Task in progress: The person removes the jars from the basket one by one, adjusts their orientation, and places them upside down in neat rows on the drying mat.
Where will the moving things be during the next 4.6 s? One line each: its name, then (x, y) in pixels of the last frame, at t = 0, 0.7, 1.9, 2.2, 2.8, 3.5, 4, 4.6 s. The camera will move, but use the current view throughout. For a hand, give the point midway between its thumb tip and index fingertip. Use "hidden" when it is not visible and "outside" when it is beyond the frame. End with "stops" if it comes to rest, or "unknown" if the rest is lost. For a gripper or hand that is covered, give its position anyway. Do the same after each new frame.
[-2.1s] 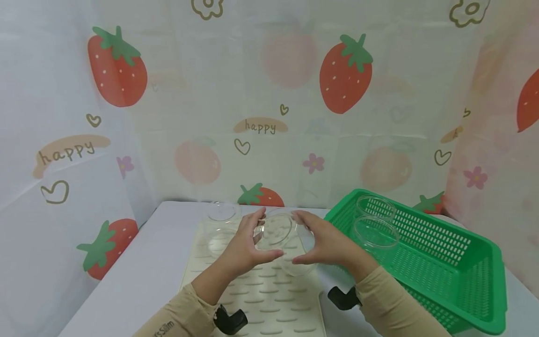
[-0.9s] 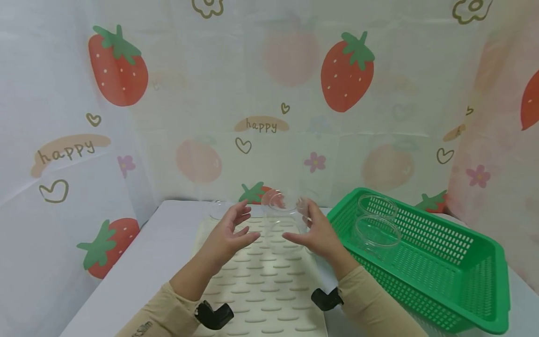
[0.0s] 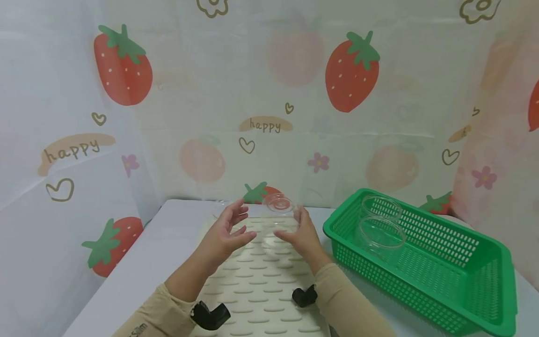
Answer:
left hand: (248, 212) (252, 216) (252, 216) (253, 213) (263, 205) (278, 199) (295, 199) (309, 212)
right hand: (282, 214) (284, 218) (293, 203) (299, 196) (310, 192) (347, 185) (376, 187) (384, 209)

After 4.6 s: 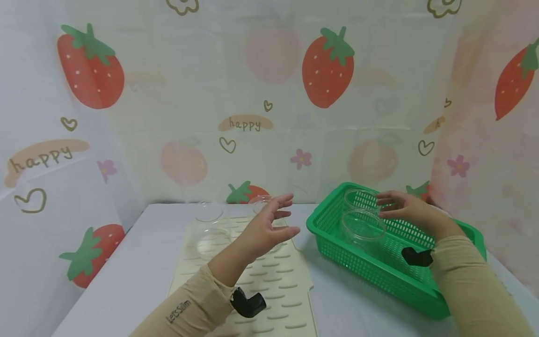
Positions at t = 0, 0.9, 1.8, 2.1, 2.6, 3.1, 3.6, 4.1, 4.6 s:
clear plastic jar: (361, 238) (361, 238) (354, 236) (350, 236) (344, 234) (342, 233) (342, 233) (344, 228) (347, 219)
right hand: (365, 203) (367, 212) (359, 223) (354, 222) (344, 220) (341, 219) (341, 218) (342, 214) (345, 206)

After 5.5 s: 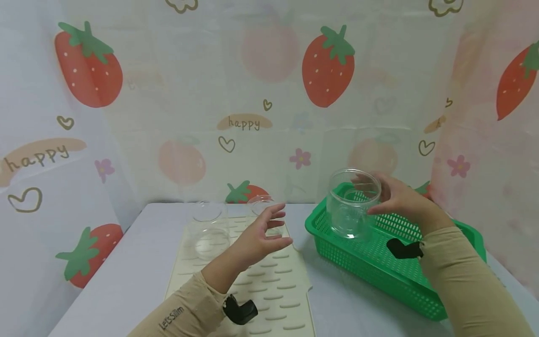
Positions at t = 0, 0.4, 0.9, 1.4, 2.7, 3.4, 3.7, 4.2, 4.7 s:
clear plastic jar: (351, 203) (339, 201) (322, 204) (309, 208) (287, 212) (282, 211) (279, 211) (281, 219) (279, 224)
left hand: (284, 218) (281, 217) (271, 214) (269, 216) (265, 216) (258, 214) (254, 212) (253, 216) (255, 218)
right hand: (351, 192) (340, 189) (327, 193) (320, 196) (303, 200) (299, 200) (299, 200) (310, 184) (285, 201)

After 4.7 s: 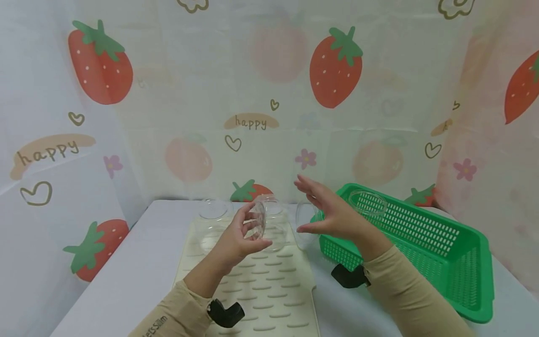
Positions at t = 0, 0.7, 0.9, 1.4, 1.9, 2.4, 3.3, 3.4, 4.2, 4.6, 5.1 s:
clear plastic jar: (285, 223) (283, 231) (280, 231) (278, 231) (274, 229) (257, 233) (220, 257) (214, 263) (205, 277) stops
left hand: (261, 217) (266, 224) (266, 224) (264, 222) (256, 219) (233, 213) (190, 212) (185, 213) (171, 217) stops
right hand: (292, 200) (284, 223) (283, 224) (282, 224) (276, 223) (262, 224) (225, 242) (221, 245) (213, 261) (216, 261) (217, 259)

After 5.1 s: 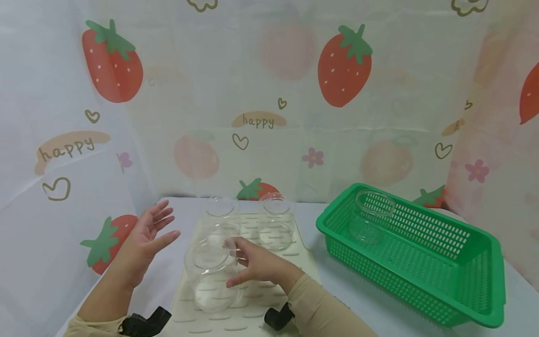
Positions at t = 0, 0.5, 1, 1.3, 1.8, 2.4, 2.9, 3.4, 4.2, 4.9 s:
left hand: (178, 213) (181, 213) (188, 209) (198, 204) (224, 200) (260, 205) (285, 210) (306, 220) (305, 228) (305, 229)
right hand: (225, 255) (235, 242) (252, 225) (268, 209) (294, 195) (331, 179) (360, 173) (369, 176) (369, 189) (374, 194)

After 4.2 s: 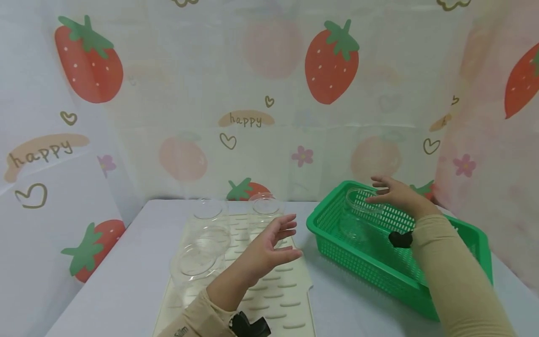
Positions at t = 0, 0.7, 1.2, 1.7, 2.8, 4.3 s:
clear plastic jar: (361, 214) (360, 218) (356, 222) (353, 223) (343, 221) (347, 211)
right hand: (358, 187) (364, 192) (360, 200) (354, 209) (343, 209) (345, 198)

